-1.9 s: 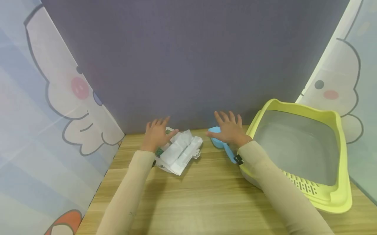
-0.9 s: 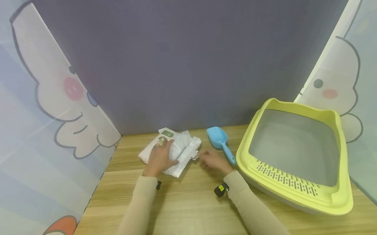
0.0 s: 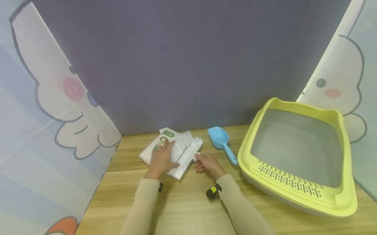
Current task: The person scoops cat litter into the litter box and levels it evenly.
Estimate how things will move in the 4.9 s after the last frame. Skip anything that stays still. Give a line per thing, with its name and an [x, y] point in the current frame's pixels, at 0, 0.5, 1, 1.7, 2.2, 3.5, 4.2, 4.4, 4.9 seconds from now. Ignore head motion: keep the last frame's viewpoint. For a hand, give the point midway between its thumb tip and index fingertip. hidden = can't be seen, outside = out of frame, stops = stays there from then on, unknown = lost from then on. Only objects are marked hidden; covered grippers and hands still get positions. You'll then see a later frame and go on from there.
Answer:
white bag sealing clip: [192, 151] [192, 152] [193, 152] [193, 152] [195, 153] [202, 155] [205, 154] [205, 153] [206, 151]
right hand: [194, 162] [194, 162] [194, 162] [196, 162] [197, 162] [205, 161] [208, 155] [209, 154] [214, 144]

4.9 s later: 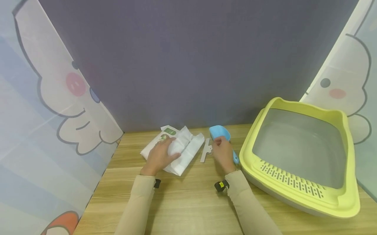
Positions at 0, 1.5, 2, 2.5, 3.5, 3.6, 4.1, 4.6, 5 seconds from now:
blue plastic scoop: [222, 138] [222, 138] [216, 129] [205, 128] [212, 135] [212, 136] [218, 142] [213, 151] [214, 154]
left hand: [176, 148] [193, 156] [196, 160] [194, 158] stops
right hand: [215, 143] [225, 150] [219, 143] [213, 141] [225, 143] [225, 143] [232, 145] [227, 152] [227, 154]

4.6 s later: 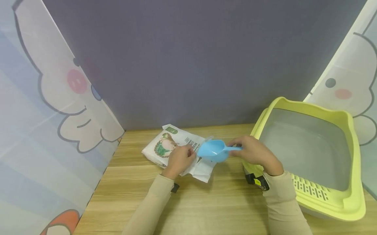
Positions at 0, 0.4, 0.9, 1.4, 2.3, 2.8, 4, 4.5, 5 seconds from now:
blue plastic scoop: [216, 151] [216, 154] [214, 158] [207, 149] [205, 155] [206, 157] [205, 156] [204, 156] [200, 155]
left hand: [193, 157] [193, 157] [193, 155] [191, 151] [186, 151] [183, 150] [186, 153] stops
right hand: [230, 153] [230, 155] [226, 157] [216, 152] [215, 155] [215, 158] [218, 160] [215, 161] [208, 161]

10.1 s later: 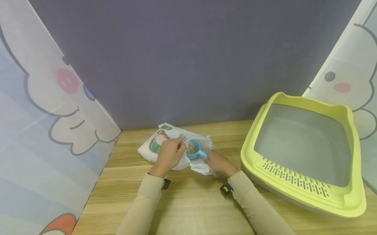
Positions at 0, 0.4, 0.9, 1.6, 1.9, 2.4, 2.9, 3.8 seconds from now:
blue plastic scoop: [194, 149] [196, 151] [200, 151] [209, 150] [214, 148] [223, 140] [226, 131] [248, 110]
right hand: [203, 159] [206, 160] [215, 157] [230, 157] [238, 155] [249, 150] [249, 143] [269, 125]

